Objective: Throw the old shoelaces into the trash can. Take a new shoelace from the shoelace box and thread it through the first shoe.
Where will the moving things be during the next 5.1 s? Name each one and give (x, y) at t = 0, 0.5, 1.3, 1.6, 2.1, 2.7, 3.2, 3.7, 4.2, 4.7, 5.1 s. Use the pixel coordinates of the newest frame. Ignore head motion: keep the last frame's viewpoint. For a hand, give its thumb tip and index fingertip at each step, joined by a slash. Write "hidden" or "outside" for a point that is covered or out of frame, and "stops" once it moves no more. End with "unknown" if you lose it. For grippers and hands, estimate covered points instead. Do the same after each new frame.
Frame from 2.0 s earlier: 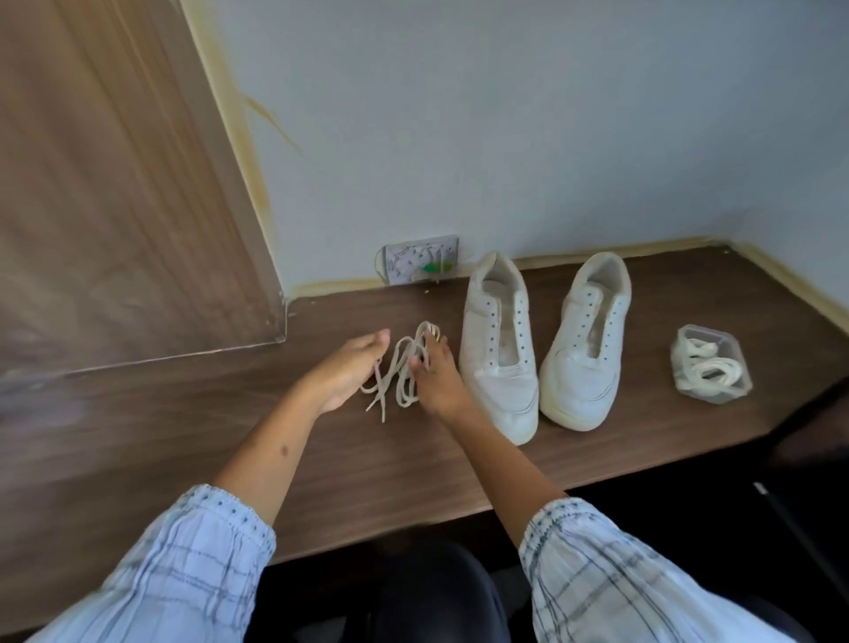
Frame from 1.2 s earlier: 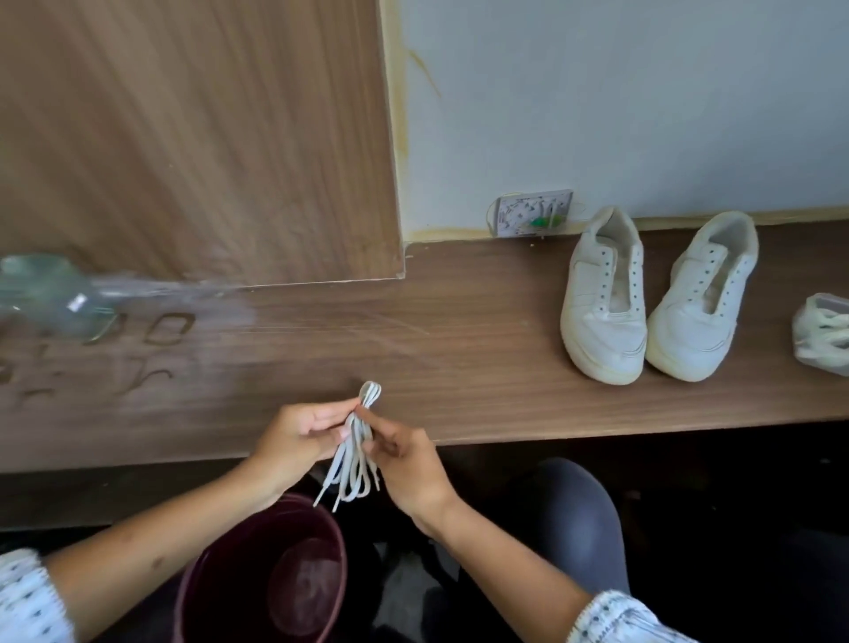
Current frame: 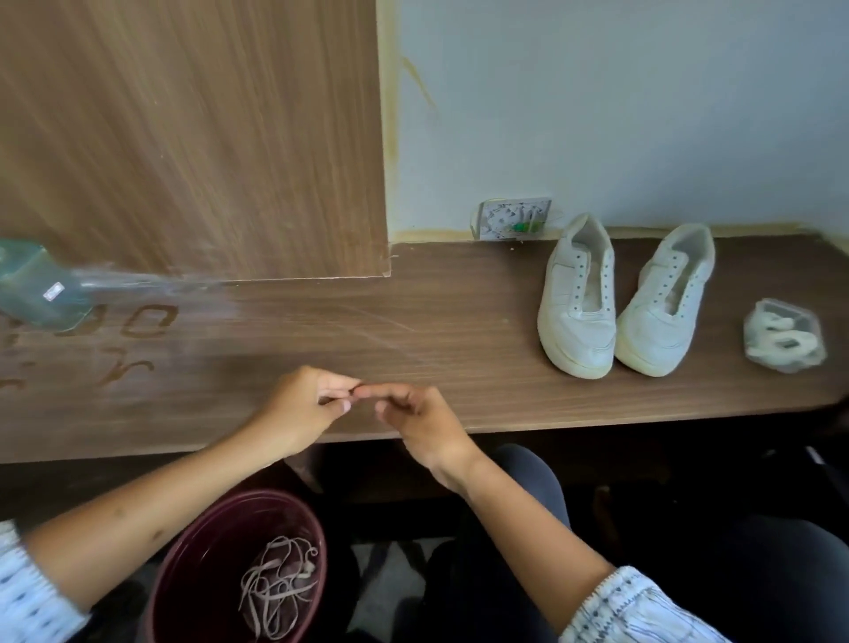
white sneaker: (578, 300) (578, 300) (593, 294) (618, 291) (622, 290) (636, 286) (685, 270) stops
white sneaker: (666, 302) (666, 302) (696, 292) (714, 287) (744, 268) stops
flat white shoelace: (789, 343) (789, 343) (789, 343) (789, 343) (777, 342) (799, 293) (727, 294) (751, 298) (698, 306) (680, 309) (688, 289)
left hand: (346, 406)/(367, 384) (539, 349)/(548, 326) (630, 327)/(576, 276) (652, 326)/(600, 274) (649, 319)/(599, 274) (655, 304)/(613, 267) (698, 290)/(699, 276) (646, 266)/(653, 263) (645, 269)/(656, 253) (668, 276)/(680, 265) (669, 281)/(676, 275)
right hand: (380, 408)/(352, 397) (575, 352)/(563, 333) (631, 341)/(686, 294) (667, 339)/(696, 296) (800, 342)/(814, 332) (828, 284)/(818, 286) (730, 296)/(717, 290) (761, 305)/(766, 290) (760, 333)/(730, 280) (687, 297)/(678, 294) (706, 291)/(701, 284)

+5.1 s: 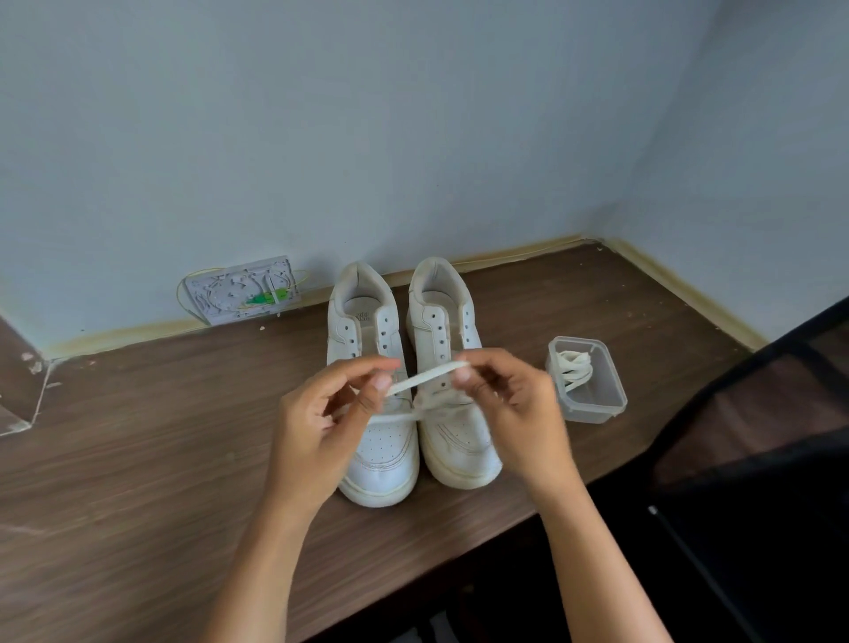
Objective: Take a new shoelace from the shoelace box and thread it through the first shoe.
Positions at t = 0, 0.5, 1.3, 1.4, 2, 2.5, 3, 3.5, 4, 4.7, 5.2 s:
flat white shoelace: (427, 378) (448, 366) (354, 431) (353, 431) (435, 368) (401, 396) (408, 374) (412, 434) (406, 394) (404, 399) (396, 400)
left hand: (387, 381)/(399, 367) (320, 371)/(316, 394) (355, 374)/(346, 409) (356, 373)/(347, 408) (337, 383)/(344, 395) (363, 389)/(365, 395) (350, 390)/(361, 381) (375, 385)/(378, 378) (377, 402)/(385, 391) (379, 400)/(384, 395) (374, 400)/(376, 405)
right hand: (455, 372)/(446, 363) (586, 340)/(575, 333) (388, 405)/(381, 404) (380, 406)/(373, 391) (540, 344)/(531, 341) (452, 361)/(447, 334) (463, 363)/(452, 357) (414, 387)/(403, 376) (418, 406)/(415, 360) (398, 384)/(415, 325) (393, 386)/(410, 340)

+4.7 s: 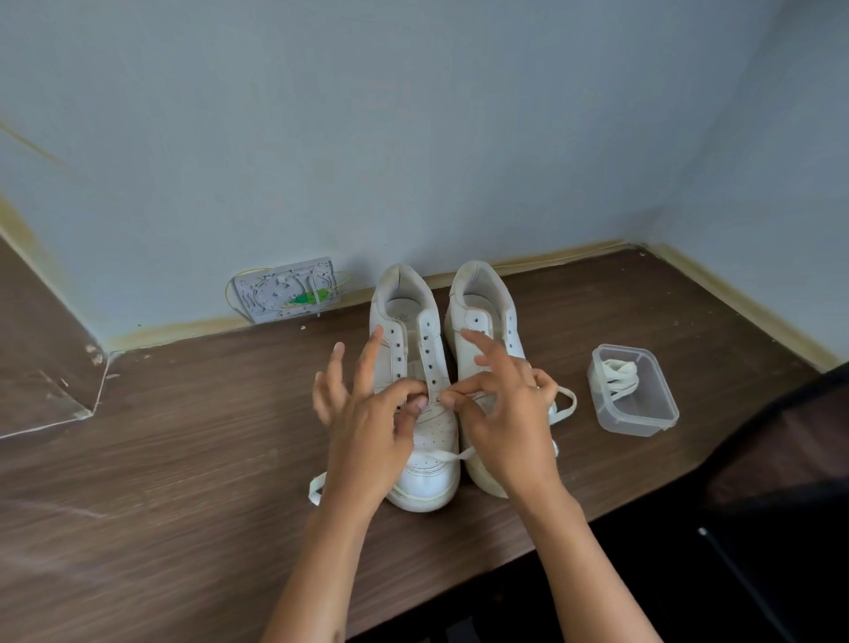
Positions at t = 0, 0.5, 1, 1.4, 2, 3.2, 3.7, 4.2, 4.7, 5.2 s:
flat white shoelace: (448, 404) (440, 404) (421, 388) (439, 378) (424, 395) (407, 406) (405, 401) (425, 399) (447, 403) (388, 407)
left hand: (419, 404)/(426, 399) (414, 404)/(417, 409) (387, 393)/(407, 382) (409, 421)/(415, 378) (379, 412)/(414, 399) (377, 416)/(405, 404) (379, 415)/(399, 390) (386, 400)/(390, 401) (401, 401)/(390, 375) (234, 363)/(241, 358)
right hand: (441, 388)/(461, 330) (436, 391)/(454, 345) (427, 393)/(430, 368) (437, 381)/(428, 375) (426, 395)/(416, 387) (409, 393)/(405, 391) (406, 396)/(401, 388) (408, 466)/(413, 435) (400, 467)/(409, 448) (404, 473)/(401, 459)

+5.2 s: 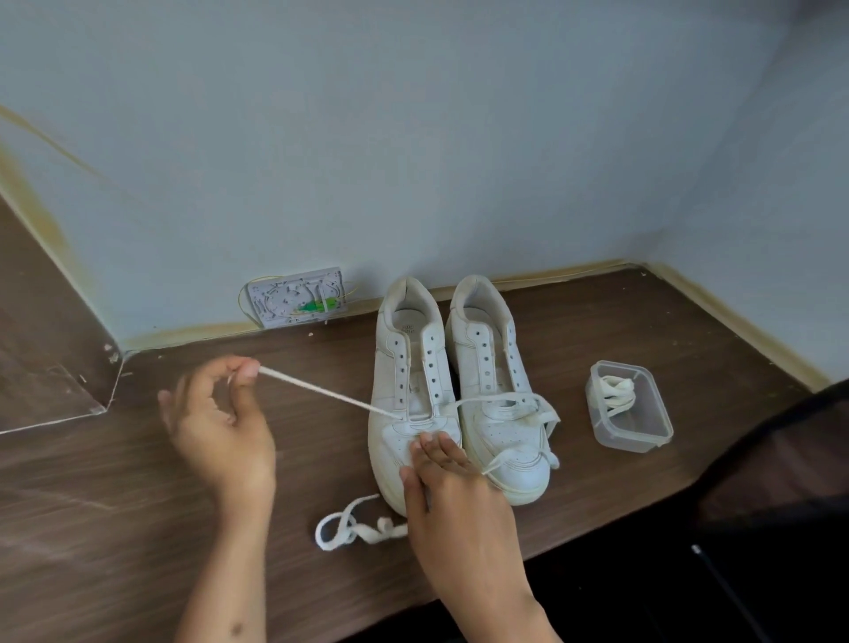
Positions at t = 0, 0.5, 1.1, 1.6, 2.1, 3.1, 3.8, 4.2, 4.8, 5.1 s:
flat white shoelace: (391, 414) (419, 416) (421, 419) (410, 419) (405, 417) (413, 417) (480, 403) (618, 357) hidden hidden
left hand: (247, 365)/(253, 361) (401, 405)/(400, 413) (405, 418)/(395, 420) (340, 379)/(331, 368) (365, 396)/(373, 398) (377, 388)/(378, 412) (323, 305)/(348, 355) unknown
right hand: (404, 477)/(401, 464) (399, 486)/(401, 468) (397, 490)/(400, 473) (395, 491)/(397, 478) (405, 449)/(403, 414) (434, 406)/(443, 403) (510, 344)/(480, 349) outside unknown

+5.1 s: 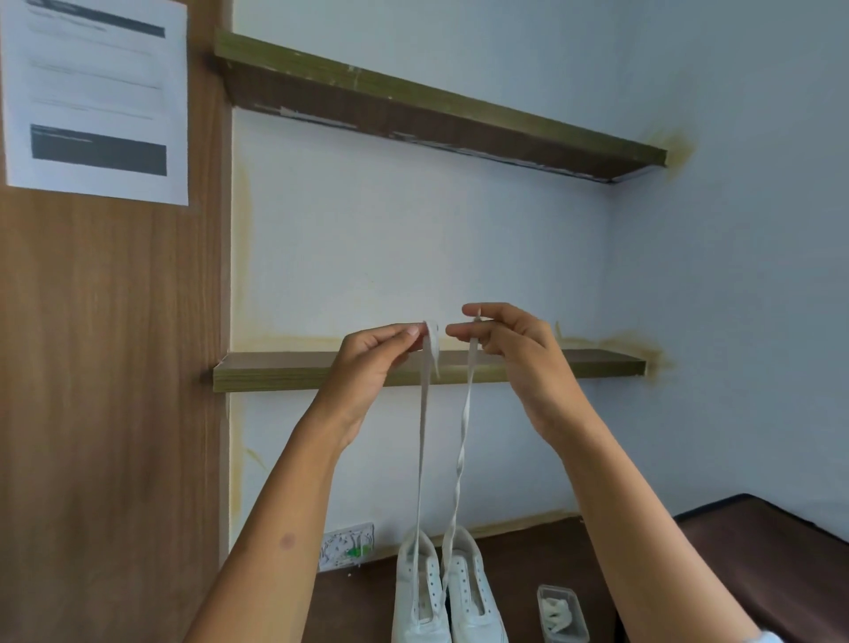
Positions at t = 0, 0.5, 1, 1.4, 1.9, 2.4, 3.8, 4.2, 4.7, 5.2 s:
flat white shoelace: (462, 451) (461, 435) (470, 443) (495, 515) (423, 606) (411, 626) (417, 610) (400, 605) (389, 601) (399, 597)
left hand: (415, 332)/(433, 326) (427, 319)/(444, 299) (429, 358)/(435, 328) (403, 443)/(408, 432) (398, 581)/(404, 569) (413, 612)/(413, 595) (405, 601)/(408, 605) (369, 585)/(363, 575) (326, 579)/(328, 580) (382, 588)/(384, 590)
right hand: (491, 334)/(460, 314) (482, 321)/(489, 287) (485, 330)/(500, 313) (485, 417)/(481, 413) (447, 575)/(442, 570) (425, 616)/(422, 612) outside/(418, 634) stops

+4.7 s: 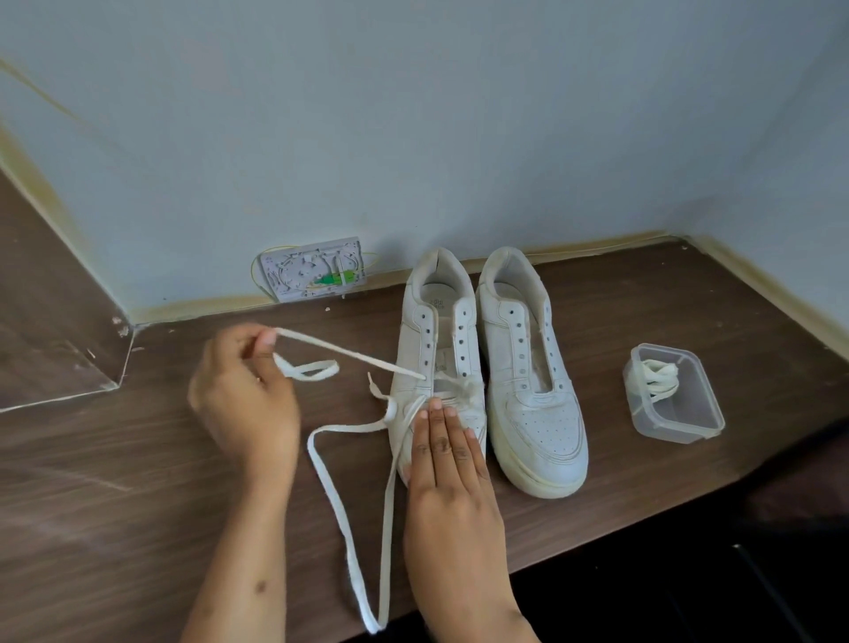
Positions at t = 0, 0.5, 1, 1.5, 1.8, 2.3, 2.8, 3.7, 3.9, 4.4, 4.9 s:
flat white shoelace: (385, 366) (403, 363) (384, 390) (389, 391) (383, 406) (406, 412) (444, 388) (462, 380) (461, 378) (452, 377) (447, 378)
left hand: (261, 336)/(268, 335) (371, 350)/(375, 353) (347, 371)/(358, 381) (392, 384)/(396, 401) (388, 412)/(384, 421) (400, 417)/(400, 424) (450, 382)/(453, 357) (453, 374)/(462, 365) (448, 373)/(460, 367) (420, 364)/(424, 353) (405, 376)/(413, 376)
right hand: (440, 463)/(436, 415) (436, 458)/(435, 414) (437, 459)/(436, 415) (433, 458)/(433, 416) (417, 455)/(416, 420) (428, 423)/(414, 399) (466, 393)/(467, 348) (475, 375)/(464, 364) (477, 374)/(467, 374) (577, 347)/(575, 342) (532, 352)/(530, 350)

